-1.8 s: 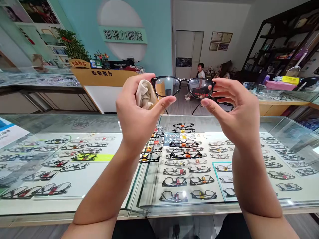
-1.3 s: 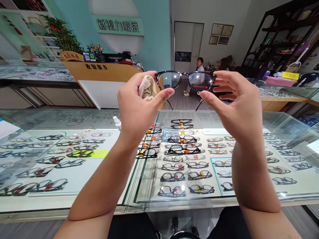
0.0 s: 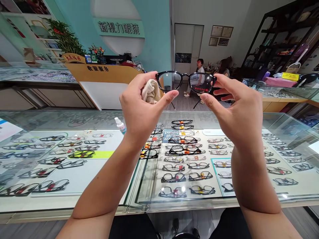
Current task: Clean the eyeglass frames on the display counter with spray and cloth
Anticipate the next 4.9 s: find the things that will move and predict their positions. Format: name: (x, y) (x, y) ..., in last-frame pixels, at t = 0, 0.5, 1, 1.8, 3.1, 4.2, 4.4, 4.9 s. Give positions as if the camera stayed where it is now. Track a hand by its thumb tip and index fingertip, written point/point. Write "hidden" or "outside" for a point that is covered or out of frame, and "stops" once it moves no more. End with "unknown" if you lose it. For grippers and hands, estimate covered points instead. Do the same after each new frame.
left hand: (181, 93)/(164, 75) (180, 91)/(164, 77) (180, 92)/(163, 79) (181, 91)/(158, 73) (175, 101)/(142, 64) (175, 99)/(148, 61) (176, 99)/(151, 63) (175, 99)/(151, 63)
right hand: (200, 94)/(206, 76) (201, 93)/(207, 75) (201, 93)/(206, 76) (200, 98)/(201, 79) (222, 78)/(210, 75) (219, 79)/(209, 75) (219, 78)/(207, 73) (218, 76)/(206, 73)

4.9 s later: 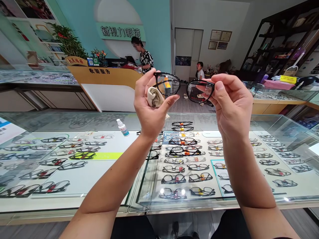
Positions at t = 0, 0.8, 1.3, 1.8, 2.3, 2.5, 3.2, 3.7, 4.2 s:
black eyeglasses with orange tag: (184, 88) (194, 100) (190, 100) (183, 91) (175, 94) (168, 106) (155, 123) stops
beige cleaning cloth: (155, 97) (166, 103) (166, 101) (170, 103) (159, 97) (162, 101) (156, 117) (146, 117) (115, 175)
left hand: (176, 102)/(154, 69) (189, 117)/(180, 77) (192, 111)/(179, 76) (193, 101)/(183, 104) (173, 100)/(169, 102) (165, 107)/(162, 109) (154, 125)/(154, 122) (152, 123)/(147, 121) (125, 169)/(123, 160)
right hand: (216, 81)/(205, 78) (193, 100)/(193, 105) (193, 101)/(190, 107) (185, 98)/(182, 99) (191, 102)/(185, 100) (198, 104)/(189, 101) (196, 105)/(187, 106) (191, 112)/(184, 113) (159, 167)/(160, 161)

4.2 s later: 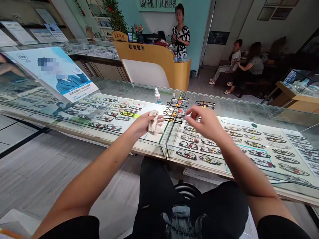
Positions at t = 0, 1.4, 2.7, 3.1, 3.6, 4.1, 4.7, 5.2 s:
beige cleaning cloth: (153, 121) (233, 153) (251, 142) stops
glass-fronted drawer with papers: (142, 146) (142, 146) (142, 146) (142, 146) (142, 146) (126, 156) (128, 164) (130, 156)
left hand: (160, 119)/(158, 114) (237, 150)/(234, 148) (189, 181)/(183, 183) (151, 158)/(149, 161) (149, 149)/(148, 154) (144, 161)/(142, 166) (142, 166)/(140, 173) (143, 174)/(137, 179)
right hand: (186, 118)/(186, 116) (245, 146)/(251, 159) (200, 134)/(199, 132) (172, 155)/(169, 144) (172, 153)/(168, 144) (172, 153)/(168, 145) (185, 127)/(186, 129) (203, 118)/(204, 119)

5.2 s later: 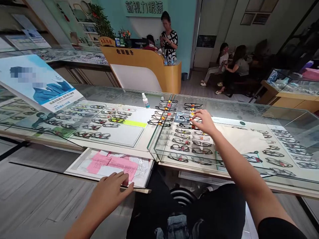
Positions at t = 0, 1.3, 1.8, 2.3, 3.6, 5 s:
glass-fronted drawer with papers: (110, 168) (107, 171) (109, 176) (111, 182) stops
two black eyeglasses held as a bunch: (189, 121) (189, 121) (189, 121) (189, 121) (192, 123) (140, 158)
left hand: (131, 183)/(125, 190) (124, 199)/(122, 204) unknown
right hand: (191, 121)/(192, 121) (171, 138)/(175, 140) (174, 135)/(177, 137) (203, 107)/(204, 112) (211, 106)/(211, 111) (189, 121)/(192, 125)

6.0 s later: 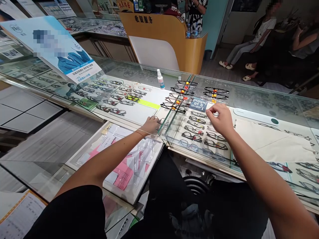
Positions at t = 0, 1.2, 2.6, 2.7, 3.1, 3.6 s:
two black eyeglasses held as a bunch: (156, 124) (156, 126) (169, 126) stops
black eyeglasses with yellow-orange tag: (216, 96) (216, 96) (215, 94) (215, 94) (215, 94) (213, 103)
left hand: (155, 131)/(157, 131) (162, 128)/(164, 124) (213, 100)/(211, 98) (215, 101)/(211, 98) (215, 103)/(210, 99) (209, 115)/(199, 113)
right hand: (207, 111)/(209, 116) (207, 110)/(209, 115) (247, 101)/(245, 102) stops

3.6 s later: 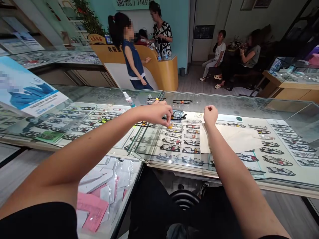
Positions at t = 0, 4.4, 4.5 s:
black eyeglasses with yellow-orange tag: (174, 116) hidden (139, 132)

